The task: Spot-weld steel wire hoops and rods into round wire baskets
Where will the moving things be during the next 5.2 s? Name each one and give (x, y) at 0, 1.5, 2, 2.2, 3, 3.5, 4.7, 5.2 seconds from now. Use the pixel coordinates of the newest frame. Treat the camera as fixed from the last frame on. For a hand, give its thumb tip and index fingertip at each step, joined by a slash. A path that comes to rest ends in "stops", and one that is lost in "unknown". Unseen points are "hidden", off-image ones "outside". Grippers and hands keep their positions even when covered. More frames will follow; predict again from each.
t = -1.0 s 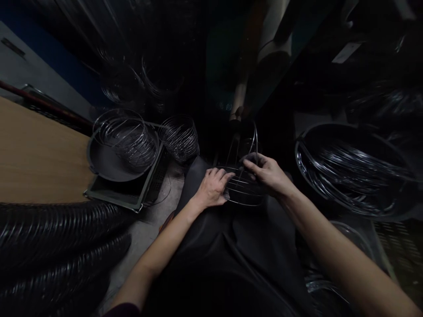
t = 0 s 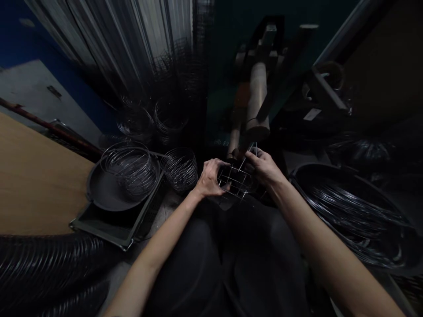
round wire basket: (235, 180) (235, 172) (233, 175) (231, 173) (228, 172) (233, 209) outside outside
steel wire hoop: (249, 157) (246, 156) (246, 159) (243, 157) (239, 155) (258, 174) (270, 227) (250, 208)
left hand: (229, 183)/(229, 166) (228, 172)/(226, 152) (222, 175)/(220, 159) (221, 173)/(218, 157) (218, 168)/(215, 154) (211, 214)/(218, 185) (247, 219)/(236, 230) (232, 213)/(235, 202)
right hand: (242, 148)/(247, 153) (246, 136)/(254, 144) (241, 144)/(249, 147) (239, 143)/(248, 145) (238, 140)/(249, 141) (246, 174)/(247, 181) (290, 254)/(282, 248) (275, 235)/(266, 219)

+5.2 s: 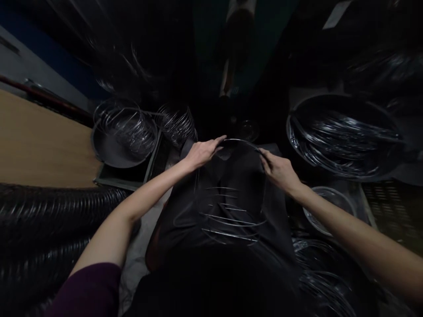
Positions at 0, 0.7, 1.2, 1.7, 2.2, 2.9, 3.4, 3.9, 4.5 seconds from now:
round wire basket: (230, 214) (228, 212) (227, 212) (230, 192) (229, 181) (224, 181) (232, 181) (227, 177) (230, 155)
steel wire hoop: (238, 141) (236, 141) (233, 140) (226, 100) (226, 92) (223, 90) (224, 91) (233, 90) (256, 76)
left hand: (221, 147)/(224, 139) (220, 144)/(223, 140) (220, 143)/(224, 139) (214, 104)/(216, 100) (214, 94)/(215, 92) (211, 93)/(210, 95) (212, 94)/(211, 99) (215, 92)/(212, 99) (190, 162)/(203, 161)
right hand: (259, 158)/(254, 150) (252, 149)/(248, 146) (250, 149)/(245, 139) (244, 109)/(237, 99) (242, 98)/(237, 90) (236, 94)/(235, 98) (240, 94)/(240, 102) (251, 103)/(251, 117) (281, 112)/(272, 122)

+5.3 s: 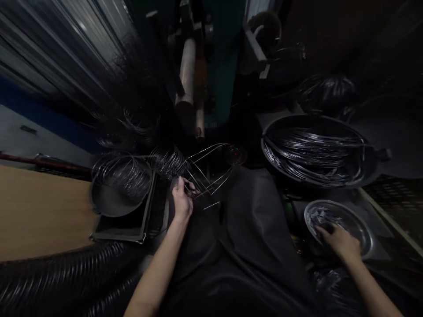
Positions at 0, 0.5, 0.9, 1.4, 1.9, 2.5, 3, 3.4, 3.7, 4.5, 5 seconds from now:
round wire basket: (202, 180) (193, 181) (198, 185) (181, 185) (179, 190) (183, 174) (179, 165) (178, 163) (177, 162) stops
steel wire hoop: (221, 157) (213, 161) (217, 161) (205, 167) (196, 165) (205, 157) (199, 148) (198, 144) (197, 144) (194, 143) (191, 144)
short steel rod: hidden hidden (227, 183) (198, 171) (185, 174) (205, 155) (197, 147) (198, 144) (198, 142) stops
left hand: (181, 177)/(185, 182) (171, 184)/(179, 183) (174, 188)/(181, 197) (167, 195)/(178, 195) (161, 197)/(173, 195) (165, 175)/(174, 176) (161, 166)/(170, 168) (160, 163)/(169, 165) (159, 161)/(169, 163) (156, 156)/(166, 161) (154, 153)/(163, 158)

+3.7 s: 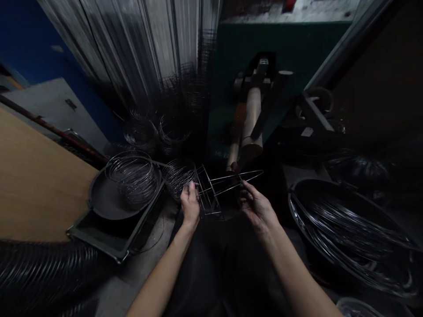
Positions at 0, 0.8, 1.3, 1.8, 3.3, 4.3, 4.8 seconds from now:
round wire basket: (210, 190) (208, 191) (207, 190) (206, 202) (210, 208) (204, 195) (205, 191)
steel wire hoop: (239, 180) (237, 179) (233, 178) hidden (242, 197) (235, 185) (234, 182)
left hand: (192, 182)/(197, 186) (192, 176)/(196, 183) (189, 172)/(194, 179) (203, 211)/(204, 215) (189, 199)/(194, 205) (182, 187)/(188, 192) (184, 182)/(190, 187)
right hand: (240, 180)/(245, 182) (239, 177)/(244, 180) (251, 186)/(251, 190) (227, 201)/(226, 194) outside (240, 187)/(243, 188) (240, 181)/(244, 183)

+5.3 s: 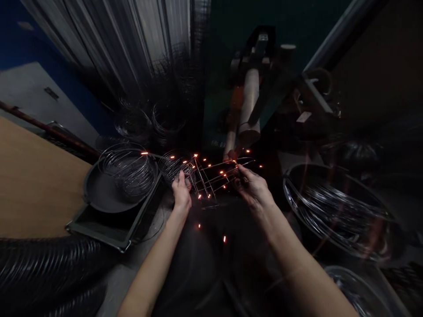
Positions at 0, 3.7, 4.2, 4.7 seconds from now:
round wire basket: hidden (121, 169) (170, 195) (243, 233)
left hand: (182, 169)/(187, 177) (139, 171)/(135, 166) unknown
right hand: (237, 166)/(241, 166) (259, 241)/(253, 232) (360, 237)/(360, 235) (332, 223)/(334, 229)

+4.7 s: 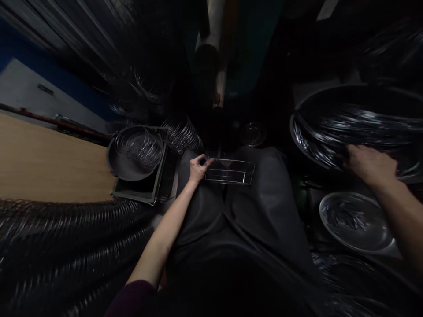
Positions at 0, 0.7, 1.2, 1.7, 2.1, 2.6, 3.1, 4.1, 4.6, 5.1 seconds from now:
round wire basket: (229, 172) (232, 170) (229, 166) (229, 166) (231, 165) (209, 124) (202, 115) (209, 116) (225, 163) (230, 168)
steel wire hoop: hidden hidden (287, 132) (245, 117) (239, 136) (227, 104) (221, 100) (222, 125) (222, 134) (228, 136)
left hand: (214, 156)/(205, 165) (218, 181)/(215, 158) (289, 148)/(291, 152) (236, 113)/(240, 114) (225, 173)/(224, 156) (213, 137)/(208, 119) (209, 126)/(204, 109) (206, 119)/(201, 103) (216, 162)/(209, 149) (217, 173)/(209, 146)
right hand: (344, 150)/(345, 157) (327, 160)/(346, 160) (298, 92)/(291, 88) (240, 139)/(240, 142) (230, 133)/(231, 129) (218, 85)/(221, 87) (209, 74)/(219, 80) unknown

